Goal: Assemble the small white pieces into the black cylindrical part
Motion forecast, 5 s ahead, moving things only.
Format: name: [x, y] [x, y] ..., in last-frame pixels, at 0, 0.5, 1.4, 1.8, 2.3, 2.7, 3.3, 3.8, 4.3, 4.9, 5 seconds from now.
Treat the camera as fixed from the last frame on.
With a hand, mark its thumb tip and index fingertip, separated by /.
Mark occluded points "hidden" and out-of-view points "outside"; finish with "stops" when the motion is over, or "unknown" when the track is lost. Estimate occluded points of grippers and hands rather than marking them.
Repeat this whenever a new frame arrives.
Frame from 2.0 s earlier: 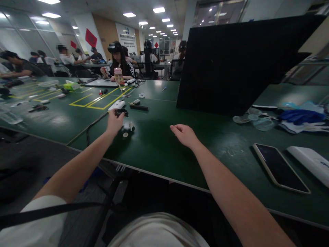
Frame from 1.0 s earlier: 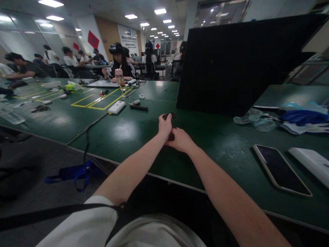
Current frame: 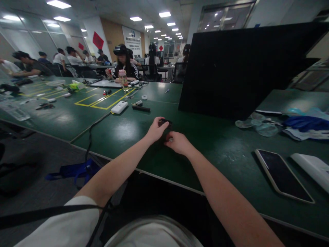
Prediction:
black cylindrical part: [164, 123] [164, 124] [167, 130] [168, 130] [168, 128] [167, 129] [168, 128] [168, 128] [166, 126] stops
small white ring: [150, 137] [174, 140] [171, 131] [170, 131] stops
small white cone nozzle: [171, 140] hidden hidden [183, 129] [179, 129] [178, 131] [179, 130] [178, 128] [175, 127] stops
left hand: [167, 123]/[164, 118] [167, 128]/[165, 120] [172, 136]/[172, 126] [174, 137]/[174, 127] [170, 132]/[167, 123] [170, 133]/[170, 124] [172, 134]/[171, 124] [173, 133]/[171, 125] [171, 130]/[168, 123] stops
right hand: [166, 143]/[166, 140] [173, 142]/[174, 138] [173, 131]/[172, 130] [174, 130]/[179, 126] [176, 132]/[177, 123] [175, 133]/[176, 127] [173, 129]/[176, 131] [174, 129]/[176, 126] [176, 126]/[175, 126] stops

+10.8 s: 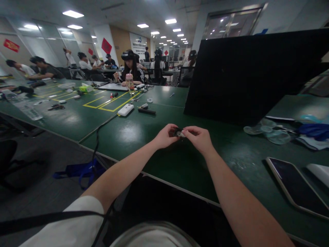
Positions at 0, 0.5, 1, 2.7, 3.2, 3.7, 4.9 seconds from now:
black cylindrical part: [175, 131] [173, 132] [159, 126] [152, 124] [182, 130] [176, 129] [175, 136]
small white ring: [178, 134] [176, 135] [163, 128] hidden hidden hidden hidden
small white cone nozzle: [182, 134] [181, 136] [168, 128] hidden hidden hidden [184, 137]
left hand: [179, 139]/[178, 129] [179, 138]/[176, 130] [164, 130]/[162, 123] [156, 125]/[153, 121] [184, 125]/[177, 125] [174, 122]/[174, 126] [181, 142]/[180, 133]
right hand: [183, 132]/[183, 131] [181, 133]/[180, 134] [187, 127]/[183, 128] [178, 135]/[179, 144] [186, 136]/[185, 130] [178, 144]/[177, 141] [181, 138]/[179, 137]

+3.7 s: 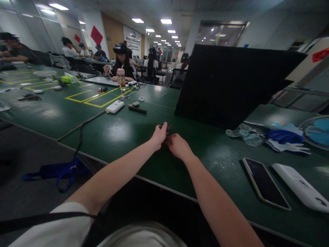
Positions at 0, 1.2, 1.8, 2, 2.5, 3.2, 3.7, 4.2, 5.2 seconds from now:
black cylindrical part: [167, 128] [165, 135] stops
small white cone nozzle: hidden [174, 136] [177, 135] [179, 131] [175, 133] [171, 133] [171, 134] stops
left hand: [165, 122]/[165, 125] [171, 141]/[171, 133] [168, 142]/[169, 132] [168, 139]/[166, 131] [167, 138]/[165, 130] [166, 139]/[164, 131] [166, 139]/[165, 131] [167, 139]/[165, 131] [169, 140]/[167, 132]
right hand: [168, 143]/[167, 140] [171, 137]/[169, 136] [172, 135]/[176, 132] [176, 133]/[176, 130] [175, 133]/[174, 131] [174, 132]/[172, 129] [171, 134]/[171, 133] stops

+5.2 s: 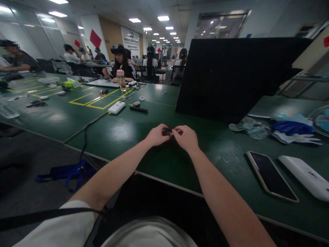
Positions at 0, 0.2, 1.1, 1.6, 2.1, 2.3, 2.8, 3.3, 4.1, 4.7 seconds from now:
black cylindrical part: [166, 132] [166, 131] [167, 130] [166, 130] [150, 124] [126, 122] [111, 123] [124, 117] [156, 125] [176, 127]
small white ring: [169, 133] [168, 133] [169, 132] [169, 132] [153, 125] hidden hidden hidden hidden hidden
small white cone nozzle: [174, 132] [175, 130] [173, 132] [173, 133] [157, 124] [132, 124] [113, 126] hidden hidden [176, 139]
left hand: [171, 137]/[168, 129] [171, 136]/[168, 128] [171, 136]/[169, 128] [171, 136]/[170, 128] [152, 128]/[150, 121] [129, 126]/[127, 118] [113, 128]/[114, 120] [125, 119]/[119, 115] [159, 128]/[154, 122] [177, 129]/[172, 125]
right hand: [173, 130]/[174, 131] [174, 130]/[174, 127] [174, 130]/[174, 130] [173, 127]/[176, 132] [178, 123]/[178, 131] [177, 124]/[177, 133] [174, 126]/[176, 136] [173, 127]/[175, 138] [171, 128]/[173, 137] unknown

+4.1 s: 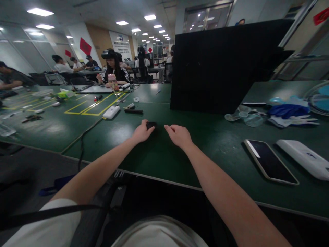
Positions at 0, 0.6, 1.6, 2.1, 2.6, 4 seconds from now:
black cylindrical part: [151, 125] [171, 124] [151, 114] [162, 126] [163, 129] [163, 130]
left hand: [155, 127]/[149, 122] [171, 126]/[167, 122] [148, 112]/[155, 117] [165, 128]/[161, 121] [168, 136]/[168, 127] [169, 137]/[168, 129]

